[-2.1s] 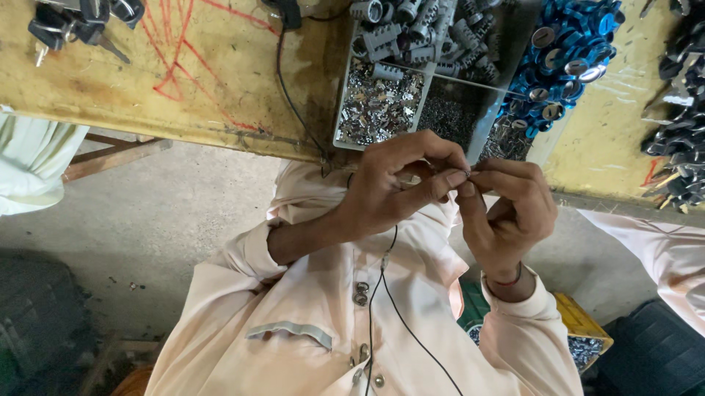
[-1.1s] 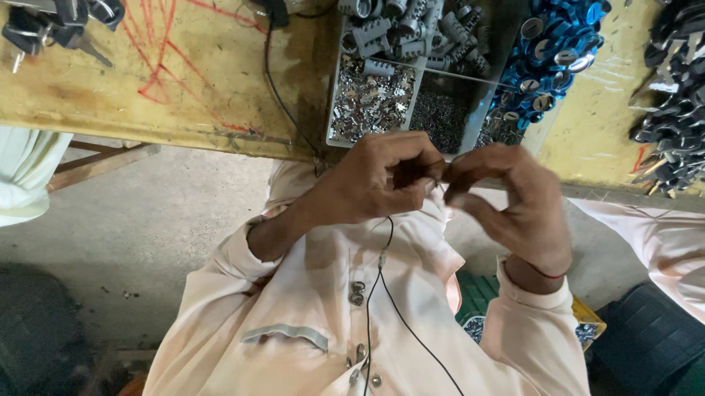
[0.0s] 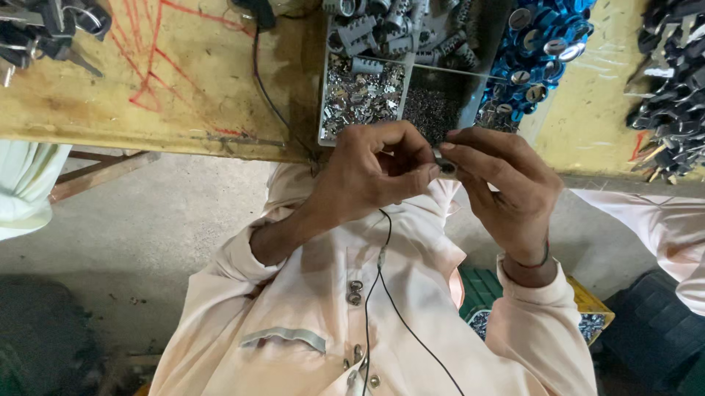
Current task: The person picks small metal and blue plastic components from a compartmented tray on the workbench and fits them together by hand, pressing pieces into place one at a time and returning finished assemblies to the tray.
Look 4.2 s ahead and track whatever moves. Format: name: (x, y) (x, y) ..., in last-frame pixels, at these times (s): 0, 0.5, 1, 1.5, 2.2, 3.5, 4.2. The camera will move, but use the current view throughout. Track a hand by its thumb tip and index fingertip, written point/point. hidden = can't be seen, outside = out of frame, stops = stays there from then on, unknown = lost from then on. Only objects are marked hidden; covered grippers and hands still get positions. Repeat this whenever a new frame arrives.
grey slotted lock cylinder: (444, 166) (453, 167) (445, 163) (430, 135) (437, 152) hidden hidden
grey slotted lock cylinder: hidden hidden hidden hidden hidden (610, 92) (655, 85)
left hand: (431, 171)/(425, 166) (441, 176)/(432, 172) (439, 165)/(430, 155) (425, 150)/(425, 128) (437, 164)/(442, 144) (416, 162)/(425, 146) (420, 159)/(429, 149)
right hand: (451, 162)/(452, 146) (460, 157)/(469, 151) (456, 162)/(458, 156) (510, 84)/(514, 64) (488, 37)/(499, 23) (591, 96)/(617, 71) (639, 90)/(662, 62)

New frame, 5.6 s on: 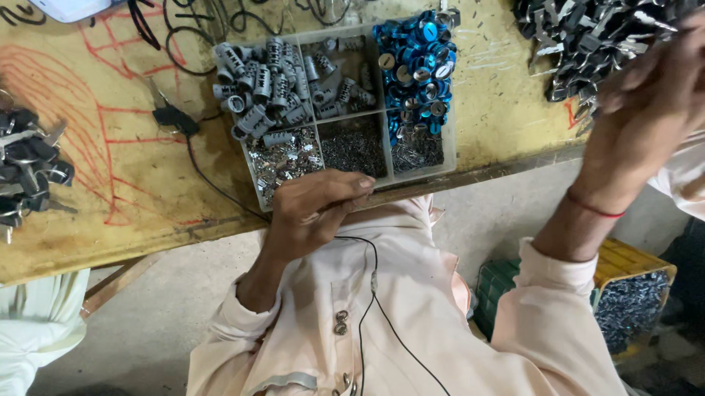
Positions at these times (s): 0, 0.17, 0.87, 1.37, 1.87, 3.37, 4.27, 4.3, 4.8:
grey slotted lock cylinder: hidden hidden (371, 174) (378, 175) (377, 181) (410, 184) (390, 186) (389, 186) (377, 187)
blue lock cap: hidden hidden hidden hidden hidden (430, 179) (422, 218) (421, 222) (387, 185)
left hand: (360, 197)/(363, 186) (359, 202)/(364, 196) (367, 189)/(367, 183) (373, 189)/(371, 183) (368, 197)/(374, 184) (388, 205)/(399, 189) (419, 230)/(419, 204) (420, 233)/(419, 208) (382, 191)/(385, 172)
right hand: (644, 47)/(631, 42) (543, 101)/(536, 98) unknown

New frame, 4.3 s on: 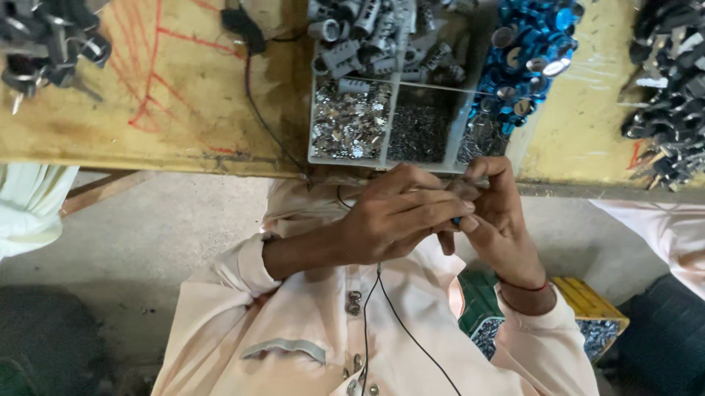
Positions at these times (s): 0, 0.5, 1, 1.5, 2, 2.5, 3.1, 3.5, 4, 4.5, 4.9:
grey slotted lock cylinder: (435, 175) (425, 172) (427, 172) (423, 173) (425, 173) (425, 176) (436, 170) (438, 170) (500, 160) (566, 151) (621, 142)
blue lock cap: (456, 221) (436, 173) (436, 174) (432, 175) (435, 175) (435, 178) (446, 171) (446, 170) (454, 184) (450, 207) (621, 159)
black-headed keys on a ring: hidden hidden hidden hidden hidden (624, 152) (598, 151) (602, 92) (481, 196) (475, 211) (618, 179)
left hand: (449, 232)/(465, 206) (423, 178)/(439, 159) (419, 178)/(440, 159) (416, 183)/(434, 163) (420, 181)/(437, 162) (417, 181)/(439, 164) (435, 181)/(452, 156) (433, 177)/(452, 155) (437, 189)/(459, 166) (437, 215)/(452, 198) (446, 194)/(458, 145)
right hand: (465, 216)/(472, 175) (623, 69)/(633, 61) (629, 77)/(637, 65) (634, 120)/(640, 117) (652, 87)/(651, 84) (635, 150)/(640, 138) (608, 158)/(619, 150) (606, 95)/(604, 87) (486, 192)/(475, 162) (477, 220)/(470, 171) (566, 173)/(600, 132)

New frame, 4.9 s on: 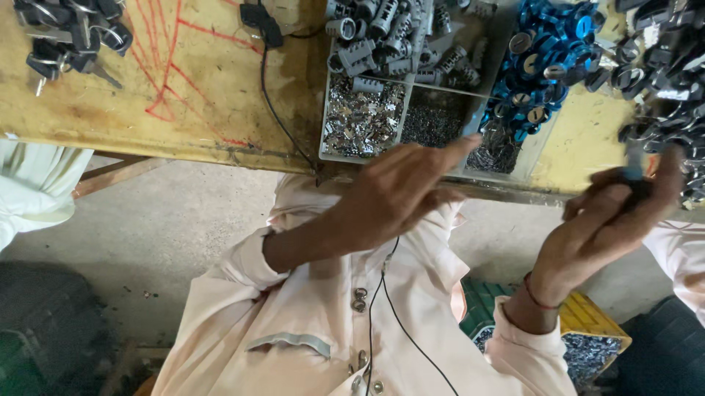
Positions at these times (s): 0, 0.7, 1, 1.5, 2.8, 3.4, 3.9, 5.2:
grey slotted lock cylinder: (633, 156) (578, 115) stops
blue lock cap: (632, 173) (570, 126) stops
black-headed keys on a ring: (628, 192) (558, 150) stops
left hand: (452, 198)/(467, 150) (376, 144)/(372, 139) (378, 144)/(371, 137) (369, 144)/(369, 136) (432, 172)/(437, 160) (441, 178)/(441, 167) (449, 176)/(453, 164) (466, 154)/(473, 147)
right hand: (575, 183)/(613, 145) (429, 148)/(440, 142) (428, 146)/(441, 139) (438, 139)/(447, 130) (477, 163)/(484, 160) (499, 160)/(509, 154) (496, 170)/(504, 168) (504, 41)/(511, 38)

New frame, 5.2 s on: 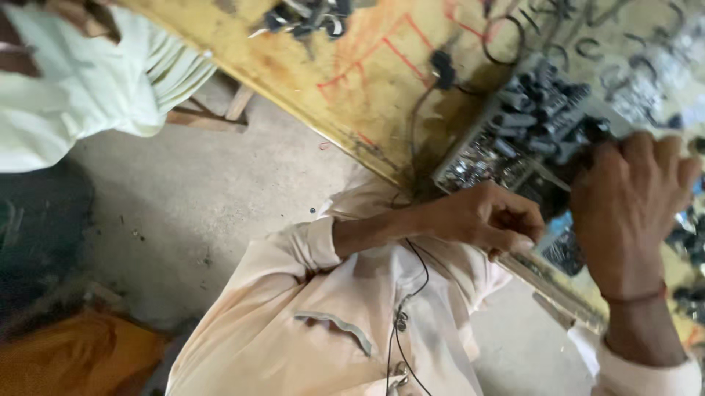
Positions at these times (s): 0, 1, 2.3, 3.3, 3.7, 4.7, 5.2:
grey slotted lock cylinder: hidden (527, 264) (519, 274) (519, 266) (519, 263) (510, 247) (508, 252)
blue lock cap: hidden hidden hidden hidden (524, 275) (520, 254) (519, 259)
black-headed keys on a ring: (632, 278) (632, 278) (632, 278) (632, 278) (632, 278) (632, 278) (660, 293)
left hand: (527, 247)/(534, 245) (514, 259)/(507, 254) (510, 284)/(527, 264) (494, 250)/(503, 240) (487, 272)/(502, 266) (508, 259)/(532, 242) (500, 266)/(531, 247)
right hand: (596, 175)/(603, 175) (542, 264)/(541, 253) (503, 272)/(539, 262) (569, 248)/(577, 251) (542, 279)/(542, 268) (615, 291)/(646, 292) (626, 299)/(654, 306)

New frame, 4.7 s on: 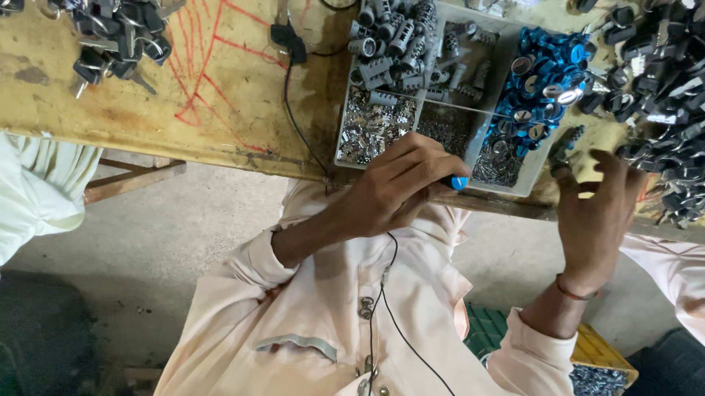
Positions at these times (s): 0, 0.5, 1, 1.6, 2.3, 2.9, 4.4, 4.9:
grey slotted lock cylinder: (573, 136) (575, 129) (485, 162) (466, 159) (658, 171) (591, 284) hidden hidden
grey slotted lock cylinder: (447, 180) (449, 185) (453, 191) (457, 198) (505, 248) (546, 289) hidden hidden
blue lock cap: (566, 145) (577, 141) (493, 172) hidden hidden (574, 278) hidden hidden
blue lock cap: (458, 183) (461, 187) (474, 210) (468, 202) (507, 242) (539, 275) hidden hidden
black-headed keys on a ring: (560, 162) (590, 163) (517, 202) (478, 181) (645, 195) (549, 266) hidden hidden
left hand: (453, 190)/(462, 168) (450, 200)/(464, 172) (455, 219)/(477, 192) (463, 211)/(470, 184) (410, 168)/(403, 159) (381, 153)/(376, 152) (381, 154)/(378, 144) (378, 147)/(378, 133)
right hand: (569, 168)/(595, 157) (582, 171)/(608, 165) (512, 213)/(568, 219) (444, 215)/(501, 194) (602, 190)/(648, 173) (548, 274)/(534, 211) (446, 159)/(457, 152) (443, 163)/(455, 153)

